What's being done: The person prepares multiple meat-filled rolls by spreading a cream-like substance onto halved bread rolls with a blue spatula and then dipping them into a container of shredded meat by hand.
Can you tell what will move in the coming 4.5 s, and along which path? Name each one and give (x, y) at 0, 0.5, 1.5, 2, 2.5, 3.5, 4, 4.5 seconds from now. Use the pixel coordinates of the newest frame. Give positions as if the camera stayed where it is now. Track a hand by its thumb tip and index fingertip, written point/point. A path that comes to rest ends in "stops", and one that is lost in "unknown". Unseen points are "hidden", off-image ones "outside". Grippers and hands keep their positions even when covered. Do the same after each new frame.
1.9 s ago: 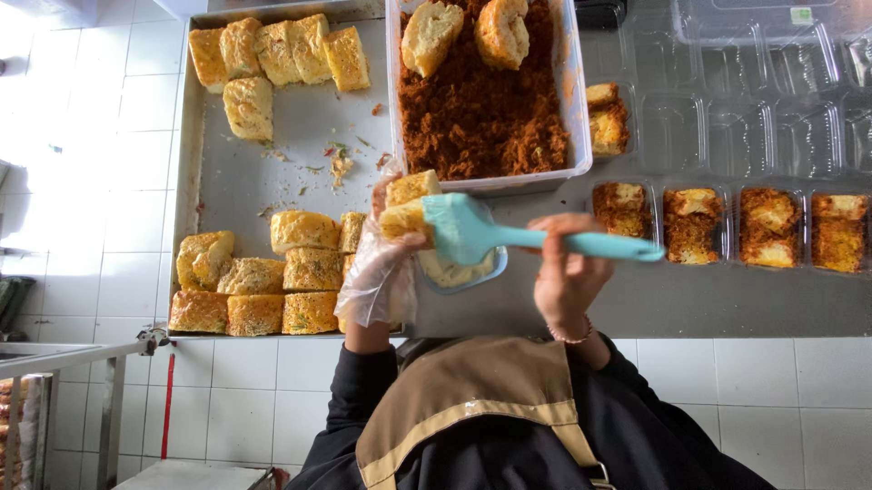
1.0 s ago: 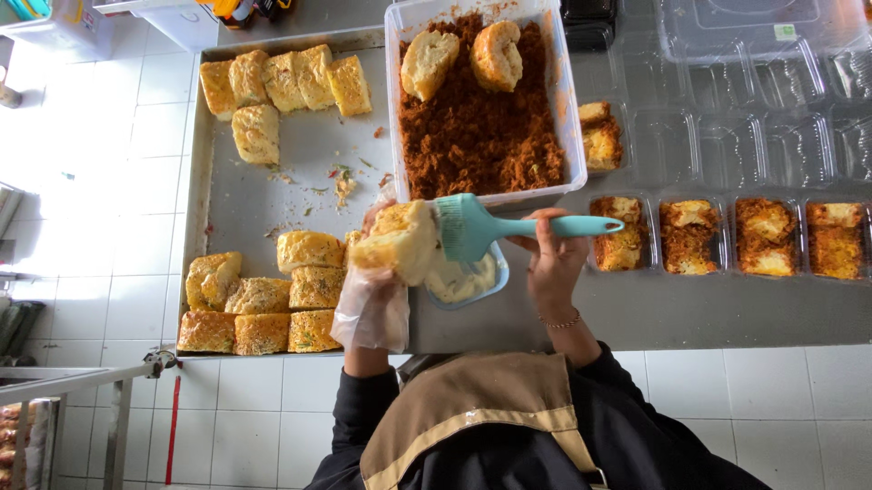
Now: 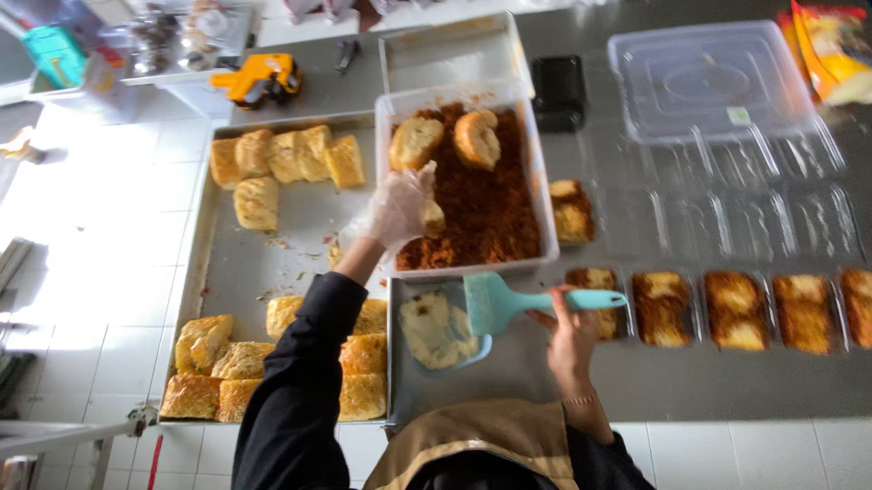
light blue silicone brush spatula: (527, 302) (516, 314) (521, 301) (462, 308) (438, 322) (498, 297) (496, 287) (492, 287)
golden bread roll slice: (256, 203) (256, 203) (260, 195) (200, 227) (346, 308) (393, 293) (397, 308) (395, 302)
left hand: (413, 200)/(417, 166) (270, 187)/(211, 161) (269, 206)/(240, 179) (181, 253)/(210, 211) (369, 343)/(334, 292) (428, 295)/(374, 293) (439, 309)/(378, 307) (439, 311)/(373, 304)
right hand: (558, 292)/(554, 289) (545, 302)/(541, 300) (549, 293)/(545, 296) (466, 296)/(466, 297) (440, 318)/(440, 317) (530, 294)/(528, 286) (538, 280)/(532, 273) (535, 275)/(534, 266)

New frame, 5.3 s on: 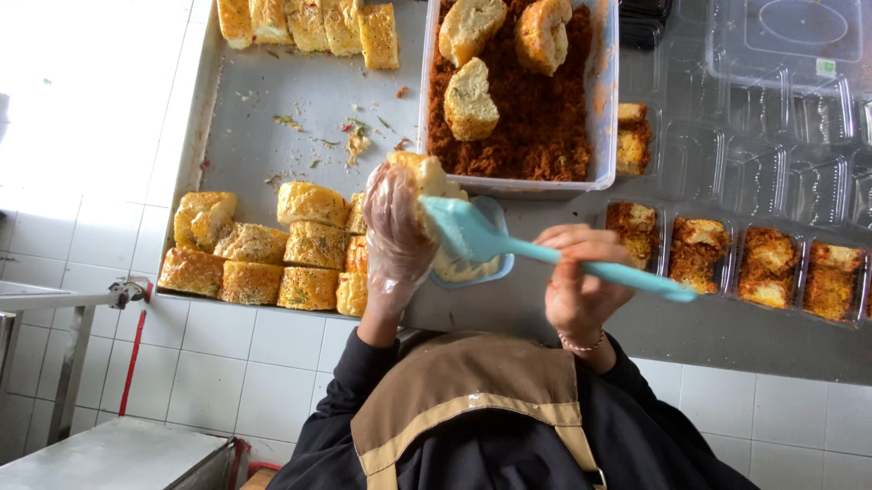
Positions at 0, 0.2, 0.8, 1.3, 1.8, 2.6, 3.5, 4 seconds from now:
light blue silicone brush spatula: (525, 249) (515, 255) (553, 234) (536, 168) (532, 185) (470, 235) (555, 221) (529, 238)
golden bread roll slice: (424, 191) (425, 186) (417, 212) (420, 221) (425, 205) (388, 211) (427, 215) (419, 199)
left hand: (452, 218)/(404, 181) (451, 215)/(399, 175) (463, 236)/(379, 201) (468, 255)/(394, 187) (452, 242)/(389, 174) (391, 253)/(356, 193) (431, 262)/(399, 162) (443, 243)/(384, 159)
right hand: (558, 257)/(555, 255) (539, 272)/(543, 267) (590, 235)/(592, 235) (573, 145)/(567, 141) (576, 160)/(573, 160) (480, 221)/(479, 221) (605, 215)/(602, 208) (569, 239)/(564, 235)

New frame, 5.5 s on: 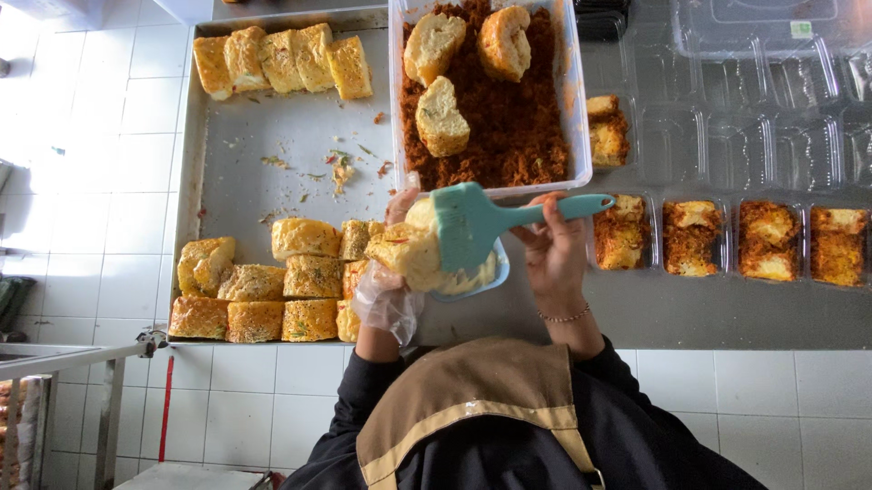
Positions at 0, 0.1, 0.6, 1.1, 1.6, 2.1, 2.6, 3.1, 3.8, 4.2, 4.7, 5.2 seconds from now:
light blue silicone brush spatula: (510, 218) (531, 208) (521, 235) (630, 195) (672, 201) (647, 198) (623, 189) (596, 215) (485, 236) (462, 242) (560, 221) (508, 224)
golden bread roll slice: (413, 245) (415, 241) (435, 226) (498, 124) (493, 106) (494, 93) stops
golden bread roll slice: (350, 68) (350, 68) (350, 68) (350, 68) (350, 68) (350, 68) (380, 90) (305, 79) (329, 217) (338, 212) (391, 217) (410, 199)
left hand: (406, 278)/(409, 193) (401, 276)/(408, 194) (440, 267)/(435, 196) (518, 167)/(487, 74) (485, 76)/(498, 28) (346, 58)/outside (389, 125)/(374, 44) (311, 70)/(290, 56) (362, 247)/(339, 203) (401, 235)/(352, 207) (430, 241)/(342, 206) (462, 217)/(396, 191)
right hand: (548, 208)/(547, 206) (564, 197)/(558, 196) (550, 232)/(547, 228) (664, 193)/(657, 195) (713, 203)/(712, 203) (694, 197)/(695, 196) (664, 182)/(663, 181) (633, 204)/(630, 204) (479, 224)/(482, 223) (466, 231)/(465, 233) (586, 209)/(584, 206) (569, 226)/(571, 216)

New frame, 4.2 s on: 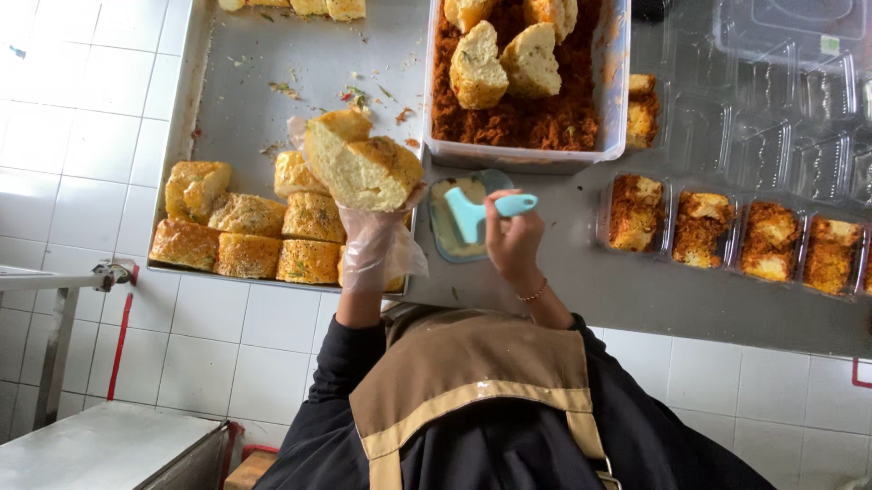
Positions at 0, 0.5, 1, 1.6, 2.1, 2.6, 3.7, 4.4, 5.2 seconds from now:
light blue silicone brush spatula: (485, 212) (605, 201) (566, 192) (568, 202) (595, 204) (586, 203) (586, 200) (570, 198) (604, 182)
golden bread roll slice: (361, 161) (426, 172) (450, 155) (445, 164) (461, 184) (454, 182) (450, 180) (437, 187) (517, 185)
left hand: (429, 194)/(381, 155) (463, 203)/(388, 147) (502, 183)/(451, 140) (498, 186)/(452, 152) (506, 208)/(461, 177) (497, 200)/(440, 173) (494, 207)/(425, 160) (485, 218)/(405, 214) (548, 245)/(454, 127)
right hand: (492, 202)/(489, 204) (636, 192)/(632, 189) (632, 202)/(633, 193) (630, 211)/(627, 200) (648, 216)/(651, 204) (645, 215)/(645, 203) (647, 195)/(650, 187) (635, 196)/(632, 182) (648, 174)/(644, 168)

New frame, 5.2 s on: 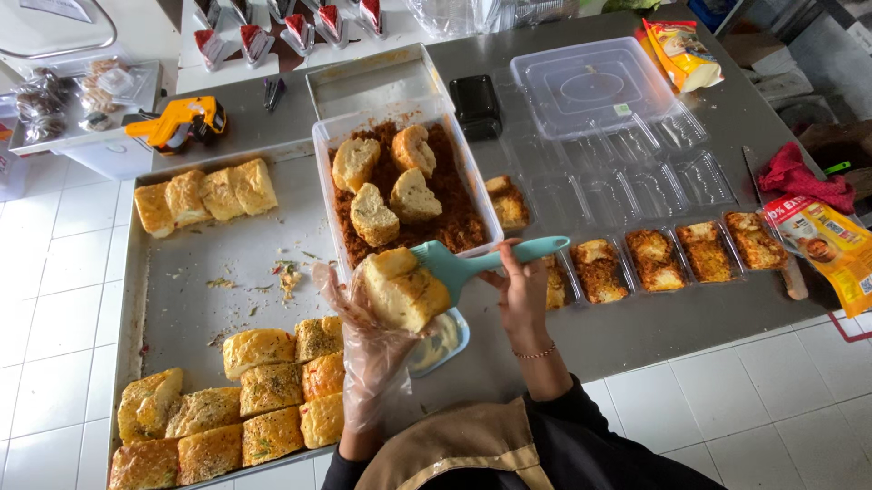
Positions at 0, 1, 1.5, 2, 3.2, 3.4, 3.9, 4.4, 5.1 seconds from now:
light blue silicone brush spatula: (478, 264) (435, 315) (435, 315) (428, 320) (462, 315) (485, 315) (454, 282) (459, 293) (470, 283)
golden bread roll slice: (405, 290) (358, 305) (359, 304) (357, 306) (369, 299) (369, 311) (366, 304) (364, 287) (353, 298)
left hand: (439, 327)/(334, 265) (359, 342)/(298, 273) (355, 342)/(308, 279) (352, 348)/(305, 275) (370, 339)/(330, 272) (369, 328)/(334, 262) (359, 317)/(352, 256) (380, 311)/(319, 260) (367, 345)/(308, 260)
right hand: (505, 247)/(501, 244) (437, 297)/(437, 299) (435, 301)/(438, 303) (428, 313)/(431, 306) (462, 305)/(469, 292) (493, 306)/(499, 291) (469, 271)/(483, 259) (476, 284)/(490, 276) (478, 278)/(497, 264)

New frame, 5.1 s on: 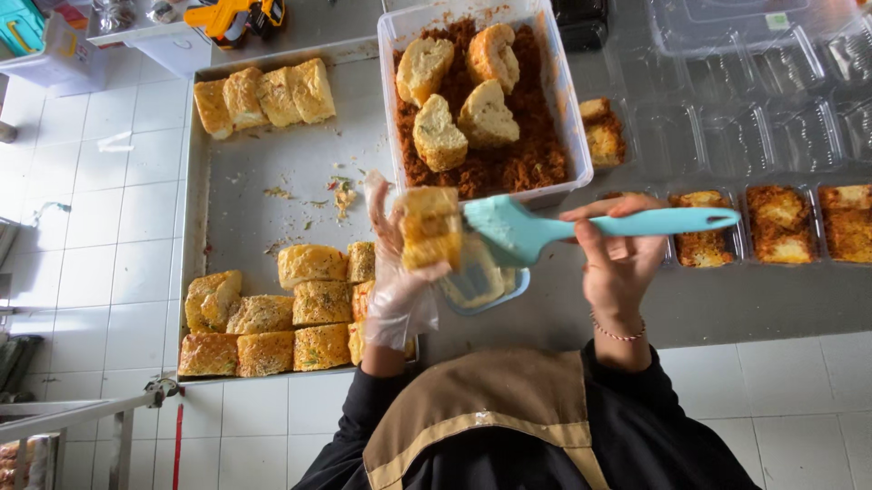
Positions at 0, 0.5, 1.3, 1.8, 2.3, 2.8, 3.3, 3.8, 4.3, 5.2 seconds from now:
light blue silicone brush spatula: (572, 227) (525, 230) (547, 230) (542, 234) (530, 239) (561, 226) (536, 238) (559, 235) (526, 256) (537, 258)
golden bread roll slice: (432, 229) (420, 223) (426, 221) (445, 234) (437, 223) (431, 249) (433, 242) (440, 240) (434, 229) (440, 238)
left hand: (445, 285)/(384, 180) (414, 242)/(395, 188) (411, 239)/(397, 187) (447, 249)/(422, 191) (446, 245)/(420, 191) (387, 249)/(411, 229) (416, 265)/(410, 193) (421, 261)/(423, 207) (459, 262)/(412, 200) (461, 275)/(422, 200)
right hand: (584, 222)/(614, 208) (545, 221)/(565, 209) (553, 222)/(571, 209) (554, 226)/(580, 216) (547, 233)/(573, 218) (584, 216)/(601, 209) (540, 227)/(554, 219) (581, 227)/(601, 216) (536, 255)/(557, 244) (550, 256)/(577, 248)

